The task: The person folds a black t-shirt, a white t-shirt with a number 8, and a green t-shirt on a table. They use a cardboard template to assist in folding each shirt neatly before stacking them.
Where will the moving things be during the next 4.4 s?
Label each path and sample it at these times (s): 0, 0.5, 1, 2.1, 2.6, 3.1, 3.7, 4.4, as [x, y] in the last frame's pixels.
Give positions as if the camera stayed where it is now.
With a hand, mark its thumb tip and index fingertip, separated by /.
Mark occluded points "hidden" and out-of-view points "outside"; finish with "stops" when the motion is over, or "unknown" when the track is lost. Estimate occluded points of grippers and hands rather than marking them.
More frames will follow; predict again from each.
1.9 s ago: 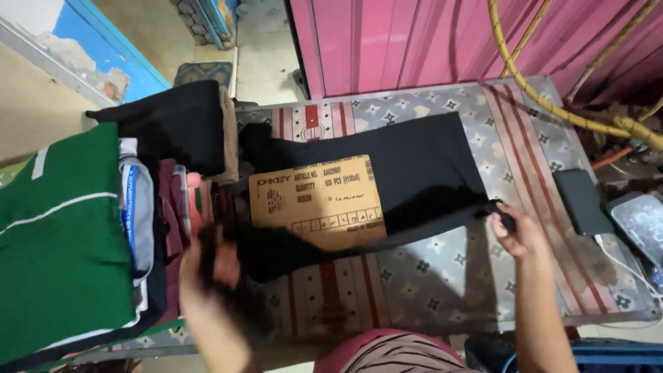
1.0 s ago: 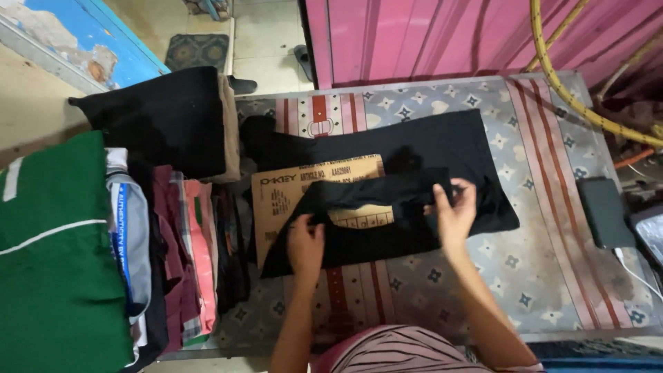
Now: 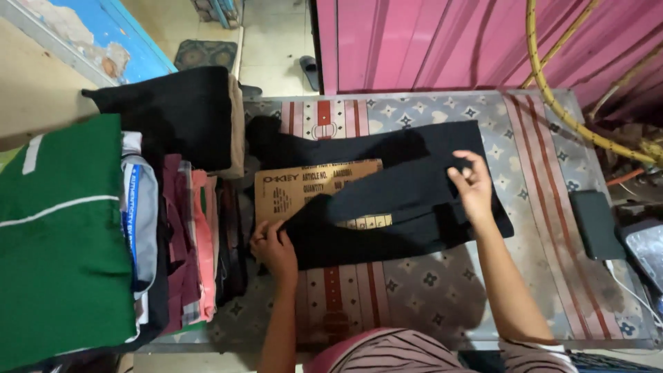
black long-sleeved t-shirt: [385, 195] [390, 199] [387, 199] [399, 196] [389, 204] [390, 195] [393, 203] [392, 220]
left hand: [282, 233]/[282, 226] [296, 231]/[302, 224] [351, 217]/[337, 193] [285, 227]/[287, 222] [284, 230]/[283, 223] [268, 190]/[268, 182] [245, 113]/[234, 118] [267, 283]/[246, 285]
right hand: [452, 172]/[458, 156] [445, 209]/[444, 198] [446, 204]/[445, 186] [475, 258]/[446, 250] [567, 292]/[591, 222] [439, 189]/[430, 188] [441, 139]/[443, 135] [446, 208]/[446, 192]

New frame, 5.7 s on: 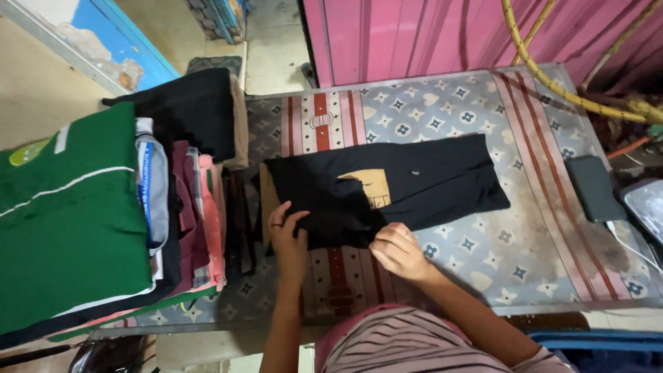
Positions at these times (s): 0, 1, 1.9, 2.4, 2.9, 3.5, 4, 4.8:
black long-sleeved t-shirt: [392, 192] [354, 203] [337, 218] [340, 217] [349, 214] [344, 215] [357, 214] [379, 194]
left hand: [300, 230]/[307, 214] [308, 239]/[315, 239] [293, 241]/[297, 240] [298, 248]/[294, 232] [296, 252]/[303, 246] [297, 252]/[310, 246] [297, 256]/[307, 254] [285, 192]/[289, 196]
right hand: [369, 250]/[370, 250] [337, 259]/[336, 245] [302, 290]/[303, 290] [321, 355]/[327, 353] [349, 332]/[361, 341] [386, 332]/[387, 349] [417, 318]/[439, 321] [491, 169]/[507, 173]

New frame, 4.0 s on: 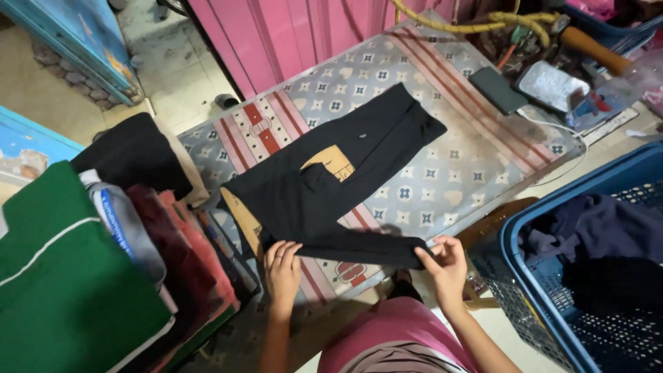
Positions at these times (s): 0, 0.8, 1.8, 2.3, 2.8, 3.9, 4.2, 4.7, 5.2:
black long-sleeved t-shirt: [329, 181] [341, 154] [342, 129] [330, 159] [291, 163] [296, 156] [242, 181] [6, 303] [0, 299]
left hand: [293, 251]/[301, 244] [255, 201]/[260, 203] [235, 181]/[258, 169] [284, 183]/[258, 177] [257, 202]/[248, 196] [304, 209]/[299, 206] [208, 280]/[185, 278] outside outside
right hand: [419, 246]/[437, 239] [418, 93]/[432, 92] [290, 156]/[278, 139] [397, 110]/[414, 105] [260, 203]/[252, 190] [314, 138]/[304, 112] [308, 108]/[291, 101] [27, 133]/[34, 134] [122, 179]/[121, 173]

